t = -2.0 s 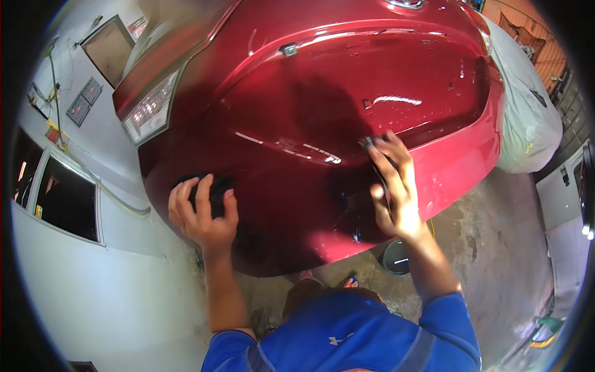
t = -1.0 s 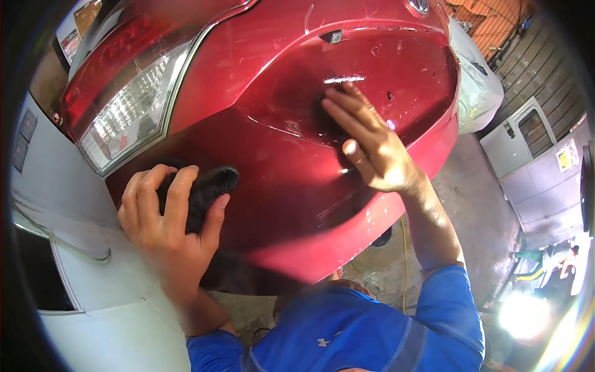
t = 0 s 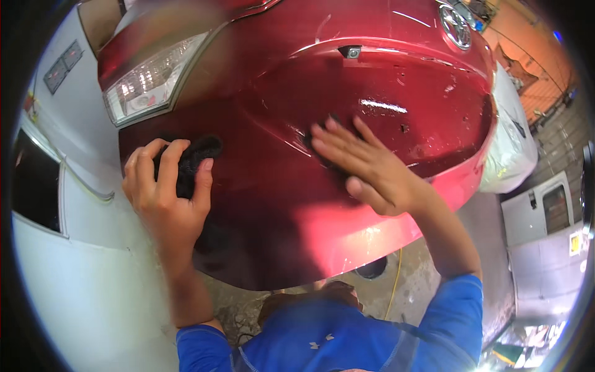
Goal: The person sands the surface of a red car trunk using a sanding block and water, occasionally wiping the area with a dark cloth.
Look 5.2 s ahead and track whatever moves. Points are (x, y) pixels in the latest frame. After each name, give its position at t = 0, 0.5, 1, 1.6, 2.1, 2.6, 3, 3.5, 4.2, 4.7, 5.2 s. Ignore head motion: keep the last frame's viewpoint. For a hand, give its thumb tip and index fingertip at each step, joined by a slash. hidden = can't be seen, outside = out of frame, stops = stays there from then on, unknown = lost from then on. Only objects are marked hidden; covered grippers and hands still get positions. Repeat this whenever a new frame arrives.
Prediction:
dark cloth: (192, 166) (179, 165) (191, 162) (190, 170) (189, 161) (188, 164) (183, 175) (171, 156) (175, 155) (174, 160) (162, 164)
sanding block wrapped in black sandpaper: (327, 151) (352, 183) (298, 150) (344, 183) (286, 149) (298, 152) (334, 118) (324, 129) (322, 120) (365, 108) (341, 110)
left hand: (200, 161)/(183, 144) (190, 147)/(164, 147) (203, 144)/(176, 143) (198, 152)/(174, 151) (197, 145)/(172, 146) (198, 148)/(173, 148) (190, 160)/(167, 158) (181, 145)/(160, 135) (187, 153)/(164, 140) (184, 156)/(162, 144) (173, 160)/(153, 149)
right hand: (347, 187)/(319, 141) (370, 202)/(343, 171) (327, 179)/(289, 128) (372, 221)/(337, 172) (318, 186)/(280, 129) (335, 190)/(298, 136) (360, 145)/(333, 106) (348, 166)/(317, 125) (344, 143)/(316, 103) (402, 136)/(380, 88) (362, 145)/(338, 103)

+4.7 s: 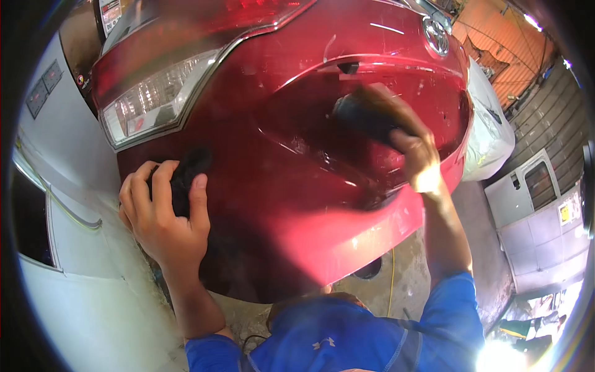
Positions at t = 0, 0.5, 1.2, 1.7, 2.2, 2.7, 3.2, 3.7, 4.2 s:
dark cloth: (186, 181) (172, 186) (164, 182) (154, 181) (156, 180) (167, 178) (161, 177) (148, 181) (151, 163)
sanding block wrapped in black sandpaper: (366, 119) (340, 121) (347, 114) (372, 115) (445, 124) (418, 117) (356, 108) (418, 112) (424, 109)
left hand: (196, 177)/(171, 165) (185, 182)/(161, 171) (173, 176)/(151, 168) (163, 172)/(138, 170) (166, 171)/(141, 168) (177, 170)/(151, 164) (171, 171)/(146, 166) (156, 173)/(132, 172) (163, 155)/(132, 160)
right hand: (401, 141)/(378, 100) (360, 152)/(338, 115) (360, 148)/(345, 113) (380, 136)/(367, 111) (443, 131)/(451, 115) (423, 126)/(416, 102) (361, 135)/(351, 110) (423, 121)/(413, 95) (423, 125)/(419, 103)

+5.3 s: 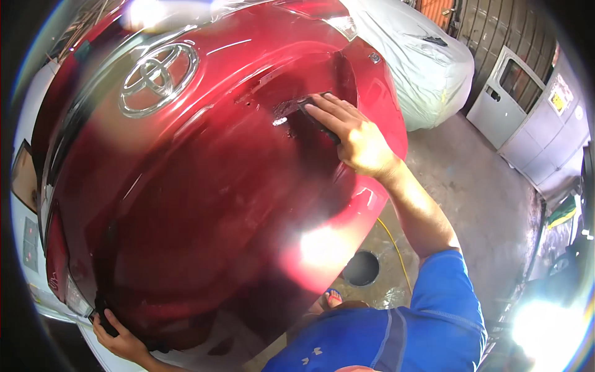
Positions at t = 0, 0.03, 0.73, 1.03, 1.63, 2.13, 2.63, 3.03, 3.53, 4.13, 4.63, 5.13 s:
dark cloth: (105, 314) (106, 315) (109, 320) (109, 319) (107, 325) (341, 272) (342, 282) (304, 297) (142, 300) (162, 303) (159, 304) (164, 299)
sanding block wrapped in black sandpaper: (318, 115) (322, 120) (391, 83) (332, 113) (340, 138) (371, 229) (362, 238) (310, 259) (331, 107) (327, 130) (355, 121) (330, 158)
left hand: (105, 314)/(96, 317) (105, 314)/(96, 316) (108, 318)/(98, 318) (107, 314)/(99, 314) (114, 321)/(110, 323) (358, 252)/(350, 240) (342, 236)/(344, 234) (299, 263)/(306, 272) (127, 296)/(124, 283) (155, 293)/(141, 289) (150, 300)/(135, 292) (169, 290)/(154, 279)
right hand: (331, 136)/(308, 109) (335, 139)/(314, 110) (373, 106)/(376, 80) (327, 142)/(323, 109) (341, 151)/(340, 132) (377, 234)/(366, 219) (379, 261)/(368, 244) (336, 280)/(310, 271) (328, 130)/(323, 102) (325, 136)/(329, 109) (370, 137)/(346, 112) (338, 154)/(327, 124)

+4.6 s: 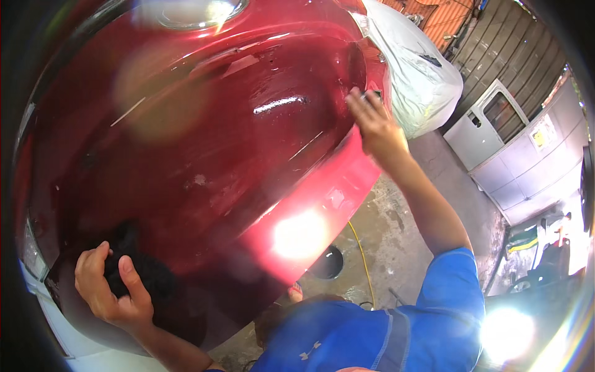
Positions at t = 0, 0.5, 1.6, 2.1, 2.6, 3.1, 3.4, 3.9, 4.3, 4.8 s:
dark cloth: (130, 265) (140, 256) (208, 208) (229, 214) (228, 226) (234, 215) (230, 222) (226, 232) (236, 225) (230, 235)
sanding block wrapped in black sandpaper: (361, 107) (345, 126) (270, 175) (282, 188) (334, 117) (360, 73) (350, 81) (342, 116) (354, 68) (352, 81)
left hand: (119, 258)/(102, 247) (146, 245)/(131, 229) (255, 168)/(260, 154) (266, 167)/(274, 169) (254, 252)/(241, 207) (260, 250)/(252, 200) (251, 246)/(245, 208) (244, 238)/(241, 216) (246, 236)/(246, 214) (251, 245)/(245, 222)
right hand: (370, 124)/(355, 97) (356, 123)/(348, 96) (298, 208)/(276, 186) (304, 201)/(271, 178) (350, 134)/(343, 100) (348, 93)/(361, 73) (343, 100)/(354, 78) (346, 110)/(351, 86) (351, 94)/(357, 72) (357, 96)/(359, 70)

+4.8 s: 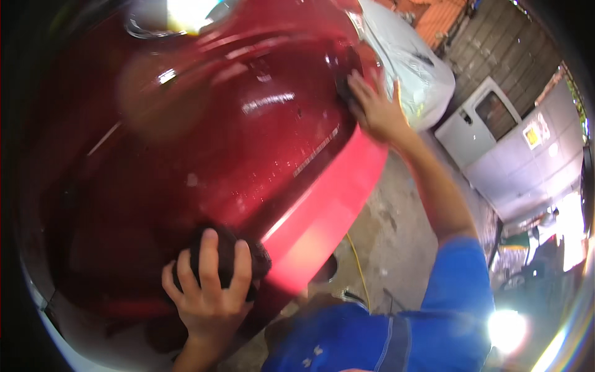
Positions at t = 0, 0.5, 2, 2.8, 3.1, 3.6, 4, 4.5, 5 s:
dark cloth: (225, 261) (229, 260) (233, 256) (229, 260) (233, 260) (343, 68) (272, 138) (159, 280) (158, 284)
sanding block wrapped in black sandpaper: (348, 87) (350, 83) (355, 75) (346, 118) (341, 135) (336, 100) (323, 111) (354, 81) (339, 112)
left hand: (248, 270)/(241, 247) (249, 269)/(243, 244) (244, 265)/(244, 243) (244, 268)/(240, 250) (255, 268)/(250, 249) (331, 89)/(326, 71) (264, 144)/(267, 116) (161, 289)/(136, 262) (162, 288)/(134, 265)
right hand: (353, 103)/(355, 76) (357, 101)/(357, 74) (351, 113)/(356, 87) (355, 135)/(353, 107) (350, 150)/(345, 122) (340, 132)/(342, 102) (332, 125)/(337, 97) (350, 101)/(357, 77) (346, 113)/(349, 86)

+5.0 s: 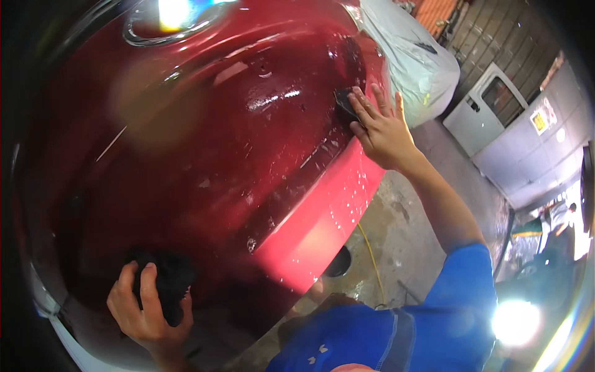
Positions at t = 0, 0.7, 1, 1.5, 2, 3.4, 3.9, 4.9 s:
dark cloth: (169, 283) (174, 285) (170, 281) (180, 284) (174, 290) (174, 289) (179, 287) (181, 297)
sanding block wrapped in black sandpaper: (347, 103) (348, 135) (331, 149) (354, 135) (341, 140) (341, 128) (357, 67) (361, 94)
left hand: (174, 287)/(145, 266) (180, 289)/(149, 268) (176, 286)/(143, 263) (182, 288)/(152, 264) (180, 291)/(150, 268) (181, 293)/(147, 271) (183, 293)/(152, 270) (188, 306)/(148, 279)
right hand: (354, 104)/(355, 77) (350, 173)/(339, 141) (342, 187)/(331, 147) (357, 174)/(341, 141) (357, 173)/(346, 140) (360, 143)/(350, 114) (360, 97)/(359, 71) (366, 105)/(364, 77)

